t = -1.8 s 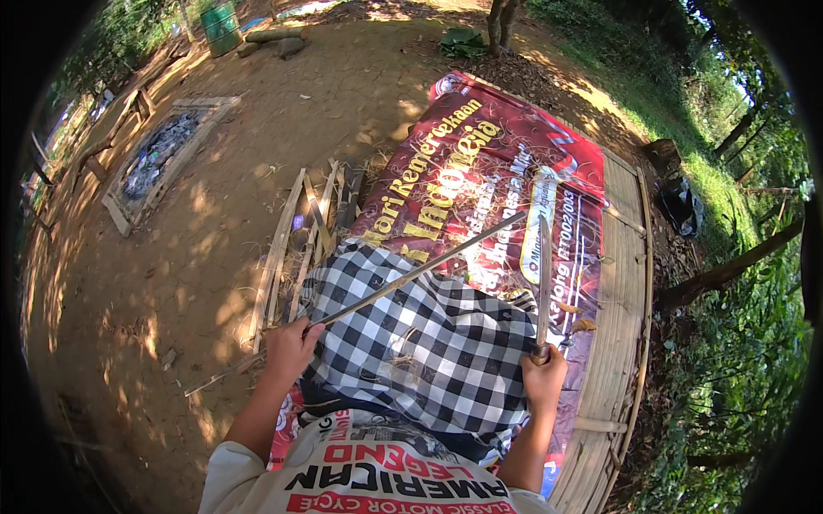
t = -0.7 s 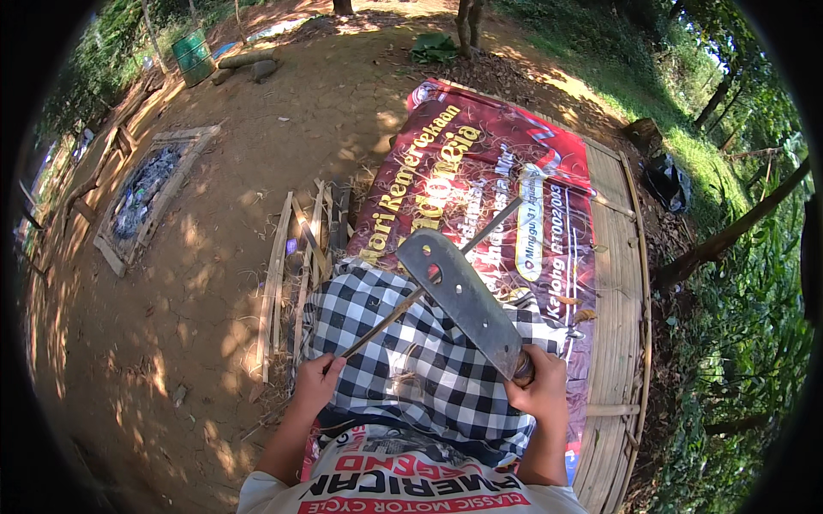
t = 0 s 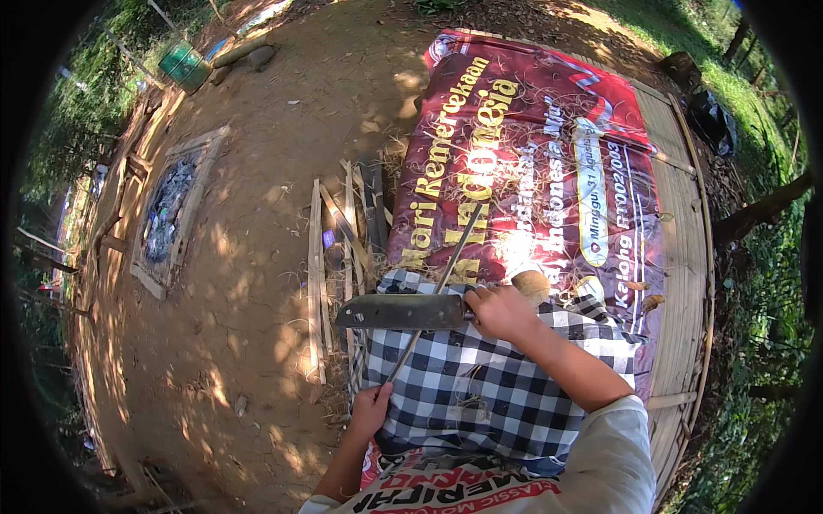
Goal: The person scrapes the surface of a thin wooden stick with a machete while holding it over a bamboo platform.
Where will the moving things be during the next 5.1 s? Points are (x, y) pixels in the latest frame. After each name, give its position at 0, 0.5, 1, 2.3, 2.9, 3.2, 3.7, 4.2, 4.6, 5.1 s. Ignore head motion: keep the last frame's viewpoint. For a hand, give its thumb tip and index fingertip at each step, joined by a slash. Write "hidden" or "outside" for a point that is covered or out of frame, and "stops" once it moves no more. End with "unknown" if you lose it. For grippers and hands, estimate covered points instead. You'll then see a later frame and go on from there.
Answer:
machete with wooden handle: (431, 312) (545, 194) (479, 211) (627, 241) (606, 302) (571, 312) (580, 312) (538, 330) (522, 345) (537, 358)
thin wooden stick: (413, 342) (414, 339) (412, 339) (415, 349) (459, 362) (445, 357) (386, 271) (411, 226) (388, 246) (411, 277)
left hand: (390, 386)/(389, 396) (383, 393)/(380, 405) (384, 396)/(378, 408) (397, 372)/(387, 381) (465, 374)/(448, 363) (461, 370)/(452, 361) (447, 325)/(435, 291) (486, 396)/(483, 365) (481, 372)/(480, 368) (440, 346)/(443, 347)
right hand: (479, 315)/(479, 304) (561, 243)/(566, 238) (519, 271)/(522, 259) (626, 304)/(634, 301) (609, 373)/(623, 359) (593, 379)/(607, 366) (566, 389)/(574, 382) (508, 388)/(513, 373) (487, 405)/(492, 388) (511, 420)/(514, 398)

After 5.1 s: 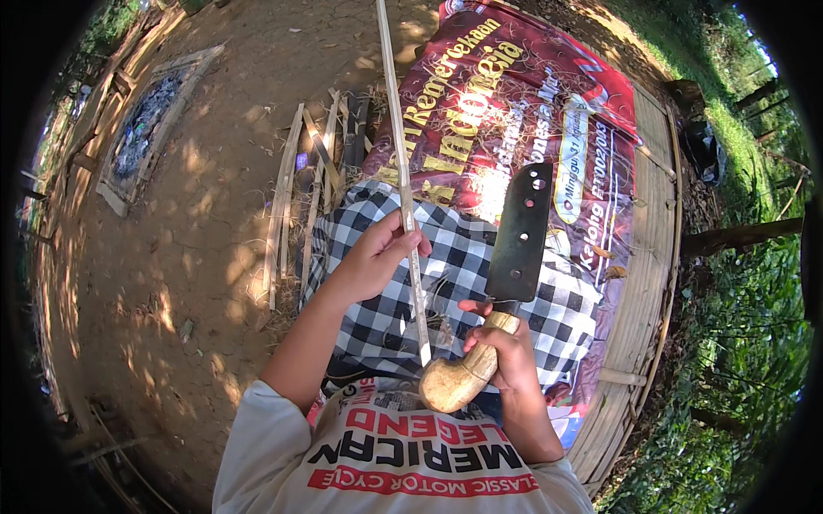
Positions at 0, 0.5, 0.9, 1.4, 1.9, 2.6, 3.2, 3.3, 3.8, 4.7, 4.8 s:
machete with wooden handle: (514, 270) (554, 244) (461, 230) (389, 257) (382, 262) (418, 203) (418, 220) (422, 225) (393, 257) (392, 279) (413, 259)
thin wooden stick: (401, 161) (499, 128) (512, 175) (499, 176) (432, 172) (439, 174) (440, 165) (444, 166) (448, 170) stops
left hand: (418, 236)/(420, 241) (397, 264)/(400, 277) (385, 283)/(393, 300) (385, 300)/(383, 298) (350, 295)/(356, 307) (348, 298)/(346, 316) (356, 297)/(349, 309) stops
right hand: (482, 334)/(486, 311) (504, 315)/(514, 295) (477, 317)/(481, 300) (454, 310)/(456, 290) (436, 262)/(432, 255) (444, 262)/(445, 253) (429, 280)/(434, 275) (424, 292)/(428, 286) (425, 312)/(427, 303) (428, 335)/(427, 322) (434, 322)/(433, 309)

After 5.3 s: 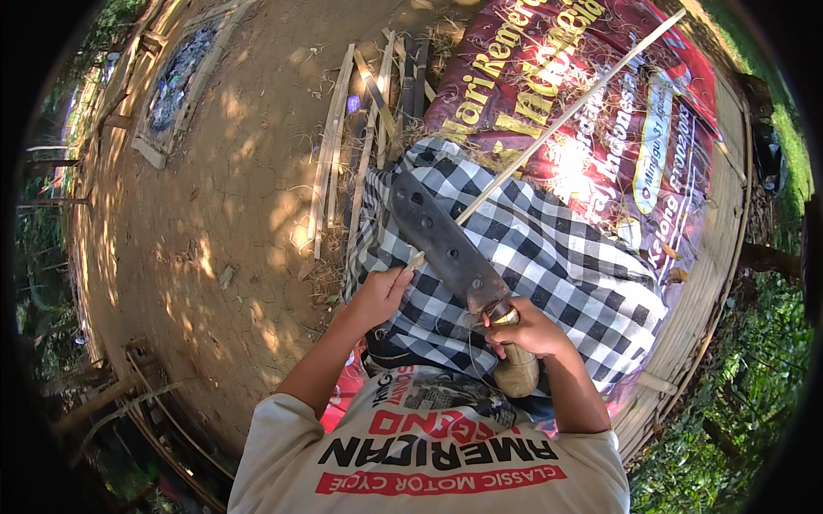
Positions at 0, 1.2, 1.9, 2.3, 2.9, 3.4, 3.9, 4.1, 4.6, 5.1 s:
machete with wooden handle: (460, 267) (490, 265) (533, 222) (510, 217) (518, 225) (532, 220) (505, 231) (539, 209) (458, 247) (455, 257)
thin wooden stick: (538, 144) (538, 155) (550, 170) (478, 233) (508, 200) (497, 216) (497, 215) (507, 204) (523, 183) (509, 180)
left hand: (411, 273)/(403, 283) (411, 275)/(405, 281) (413, 286)/(393, 305) (377, 280)/(354, 283) (386, 288)/(371, 293) (392, 288)/(376, 293) stops
right hand: (490, 336)/(489, 322) (497, 340)/(492, 328) (514, 309)/(516, 296) (507, 305)/(508, 291) (511, 297)/(518, 289) (532, 295)/(535, 282) (513, 303)/(515, 290) (521, 290)/(524, 276) (489, 319)/(488, 307) (485, 327)/(482, 317)

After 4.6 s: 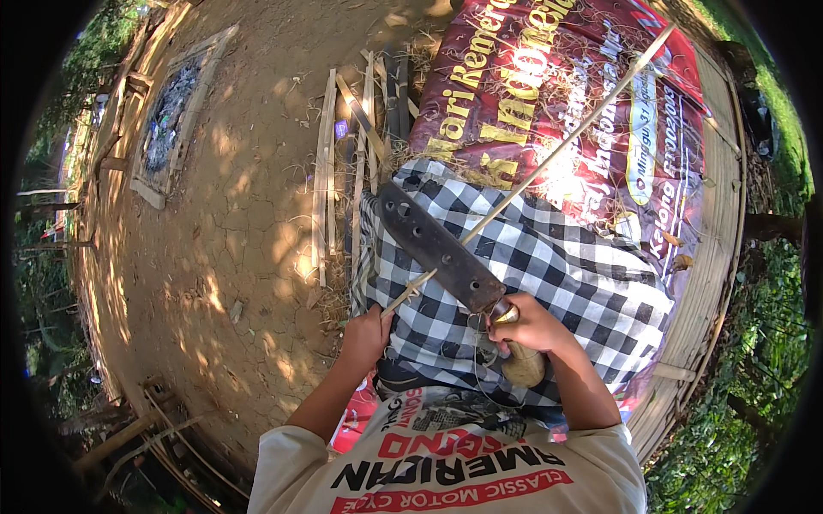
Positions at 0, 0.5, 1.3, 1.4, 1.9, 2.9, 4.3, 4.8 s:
machete with wooden handle: (454, 267) (452, 277) (486, 245) (458, 267) (501, 233) (455, 250) (502, 220) (468, 244)
thin wooden stick: (514, 193) (499, 192) (481, 173) (482, 176) (484, 176) (508, 187) (502, 180) (507, 176)
left hand: (392, 313)/(379, 319) (393, 308)/(383, 317) (389, 305)/(381, 316) (389, 305)/(381, 315) (386, 304)/(378, 317) (388, 290)/(368, 311) stops
right hand: (492, 335)/(490, 324) (489, 343)/(484, 333) (503, 327)/(497, 312) (496, 339)/(489, 326) (509, 297)/(510, 288) (479, 307)/(487, 303) (504, 292)/(508, 283) (492, 313)/(492, 303)

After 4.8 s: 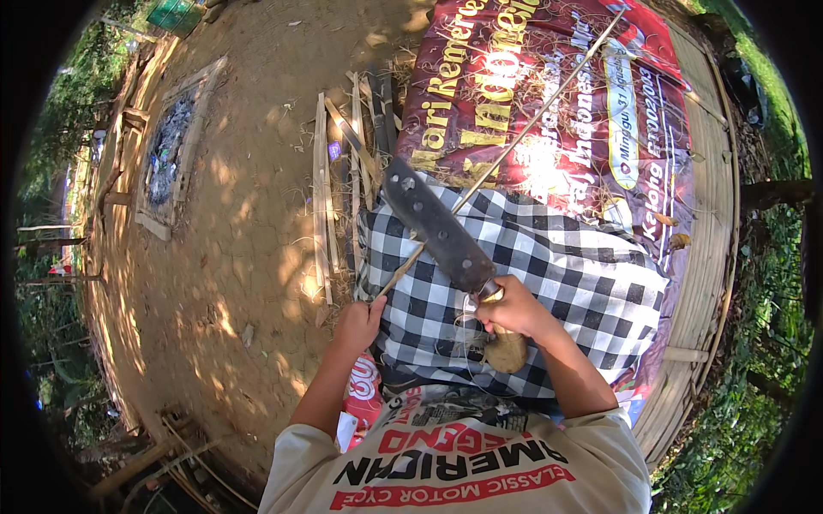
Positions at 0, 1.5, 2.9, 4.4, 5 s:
machete with wooden handle: (451, 247) (453, 262) (537, 205) (618, 197) (612, 195)
thin wooden stick: (486, 177) (478, 176) (606, 146) (499, 162) (496, 175)
left hand: (383, 297)/(369, 320) (385, 296)/(372, 319) (460, 295)/(460, 310) (368, 345)/(367, 351) (367, 345)/(363, 355)
right hand: (482, 310)/(481, 301) (485, 328)/(480, 320) (481, 290)/(489, 283) (579, 237)/(579, 227) (572, 229)/(574, 224)

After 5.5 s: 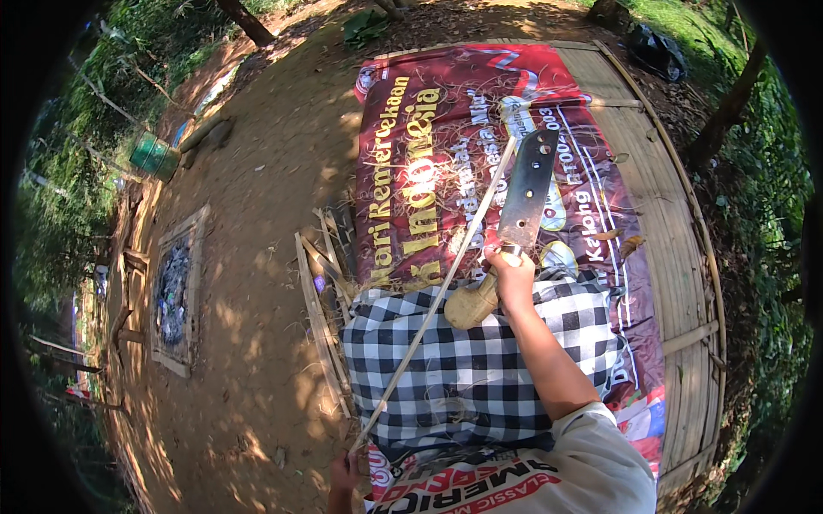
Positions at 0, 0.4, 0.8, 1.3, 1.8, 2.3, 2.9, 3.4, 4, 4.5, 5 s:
machete with wooden handle: (521, 221) (519, 225) (518, 230) (510, 241) (512, 243) (516, 241) (505, 236) (373, 299) (398, 347) (406, 330) (414, 354)
thin wooden stick: (440, 296) (430, 324) (425, 327) (413, 339) (414, 333) (411, 332) (399, 347) (397, 345) (404, 344) stops
left hand: (355, 454)/(352, 462) (332, 462)/(328, 467) (323, 464)/(319, 467) (334, 441)/(309, 421) (387, 386)/(378, 383) (385, 383)/(381, 382) (382, 389)/(381, 402) (378, 395)/(373, 419) (379, 393)/(369, 418) (380, 390)/(370, 416) (383, 389)/(377, 414)
right hand: (488, 252)/(492, 251) (487, 253)/(490, 250) (487, 256)/(481, 251) (484, 268)/(480, 253) (487, 268)/(486, 257) (486, 272)/(485, 265) (477, 277)/(479, 274) (439, 335)/(435, 314) (442, 346)/(439, 332) (446, 336)/(446, 328) (450, 335)/(447, 327)

